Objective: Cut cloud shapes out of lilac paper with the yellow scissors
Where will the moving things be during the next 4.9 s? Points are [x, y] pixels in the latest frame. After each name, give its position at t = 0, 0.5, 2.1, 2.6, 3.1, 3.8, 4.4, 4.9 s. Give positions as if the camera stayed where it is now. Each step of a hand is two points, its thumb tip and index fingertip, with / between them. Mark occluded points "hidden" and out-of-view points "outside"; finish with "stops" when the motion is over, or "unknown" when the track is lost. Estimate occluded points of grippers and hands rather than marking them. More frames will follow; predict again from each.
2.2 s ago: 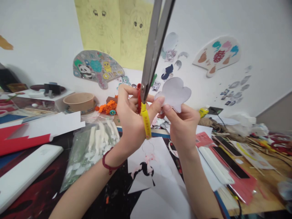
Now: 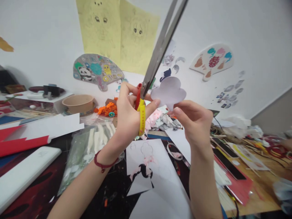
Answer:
scissors with yellow and red handles: [146, 84] [155, 93] [154, 94] [159, 100] [160, 104] [163, 109] stops
lilac paper cloud cutout: [169, 92] [176, 98] [175, 99] [212, 84] [233, 78] [220, 82] [223, 83] [224, 83]
left hand: [167, 105]/[140, 97] [176, 111]/[145, 103] [173, 109]/[145, 103] [161, 120]/[146, 102] unknown
right hand: [171, 110]/[172, 105] [166, 112]/[167, 110] [173, 112]/[174, 110] [203, 102]/[204, 100] [220, 100]/[220, 99] [207, 105]/[211, 101] [209, 105]/[215, 101] [210, 105]/[216, 102]

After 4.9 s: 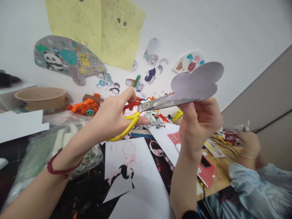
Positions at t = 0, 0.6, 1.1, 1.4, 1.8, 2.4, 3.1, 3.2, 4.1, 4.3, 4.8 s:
lilac paper cloud cutout: [197, 83] [197, 82] [198, 82] [199, 82] [199, 82] [200, 82] [201, 81] [201, 81] [201, 81] [201, 81] [203, 81]

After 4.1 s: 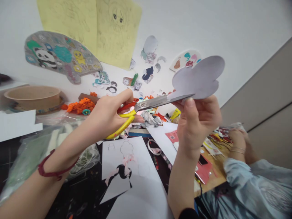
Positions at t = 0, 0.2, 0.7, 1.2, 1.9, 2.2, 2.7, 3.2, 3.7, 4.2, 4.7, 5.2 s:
left hand: [145, 117]/[125, 109] [142, 117]/[125, 108] [144, 117]/[127, 106] [147, 116]/[127, 107] [148, 115]/[128, 108] [146, 115]/[128, 108] [145, 116]/[126, 110] [146, 116]/[126, 109] [139, 117]/[127, 106] [144, 115]/[127, 107] stops

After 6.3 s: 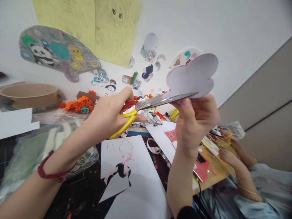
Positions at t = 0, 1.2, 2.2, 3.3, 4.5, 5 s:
scissors with yellow and red handles: [143, 104] [144, 104] [119, 91] [123, 80] [126, 84] [127, 84]
lilac paper cloud cutout: [192, 77] [191, 77] [186, 78] [149, 88] [153, 94] [153, 87]
left hand: [143, 115]/[127, 106] [140, 116]/[127, 105] [126, 105]/[111, 97] [148, 106]/[119, 95] [145, 104]/[132, 120] [152, 108]/[128, 95]
right hand: [182, 100]/[186, 98] [181, 100]/[184, 100] [178, 97]/[181, 98] [150, 105]/[153, 106] [155, 106]/[159, 111] [153, 106]/[156, 109]

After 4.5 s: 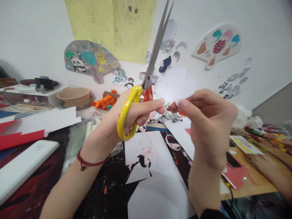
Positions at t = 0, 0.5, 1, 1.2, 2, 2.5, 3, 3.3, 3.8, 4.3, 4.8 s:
scissors with yellow and red handles: [147, 79] [150, 79] [159, 87] [161, 89] [154, 80] [154, 97] [158, 102] stops
lilac paper cloud cutout: [176, 87] [176, 79] [174, 98] [174, 104] [180, 95] [246, 74] [221, 78] [223, 78] [230, 78] [235, 79] [234, 79]
left hand: [168, 98]/[154, 115] [176, 102]/[150, 90] [169, 112]/[144, 96] [166, 110]/[145, 97] [163, 101]/[141, 92] [155, 109]/[144, 96] [158, 113]/[148, 103] [161, 114]/[148, 103] [161, 115]/[146, 106] [159, 112]/[143, 108] [160, 114]/[144, 108]
right hand: [178, 100]/[182, 105] [175, 100]/[179, 102] [167, 112]/[172, 116] [162, 118]/[168, 120] [174, 104]/[177, 108] [220, 91]/[222, 89] [204, 93]/[206, 89] [206, 94]/[211, 88] [210, 94]/[216, 89] [212, 95]/[221, 90] [213, 94]/[221, 90]

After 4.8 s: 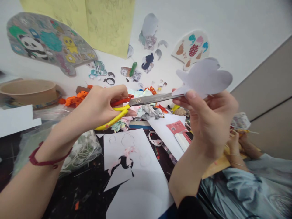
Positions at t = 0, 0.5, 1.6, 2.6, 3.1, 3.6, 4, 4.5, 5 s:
lilac paper cloud cutout: [203, 78] [203, 78] [206, 76] [201, 73] [192, 75] [189, 75] [187, 77] stops
left hand: [138, 113]/[121, 107] [138, 110]/[121, 106] [136, 110]/[123, 107] [134, 111]/[122, 100] stops
right hand: [187, 92]/[193, 88] [187, 92]/[192, 88] [190, 90]/[194, 87] [186, 87]/[185, 83] [179, 88]/[179, 85] [174, 89]/[176, 87] [170, 92]/[173, 91] [169, 94]/[172, 93] [169, 95]/[171, 93]

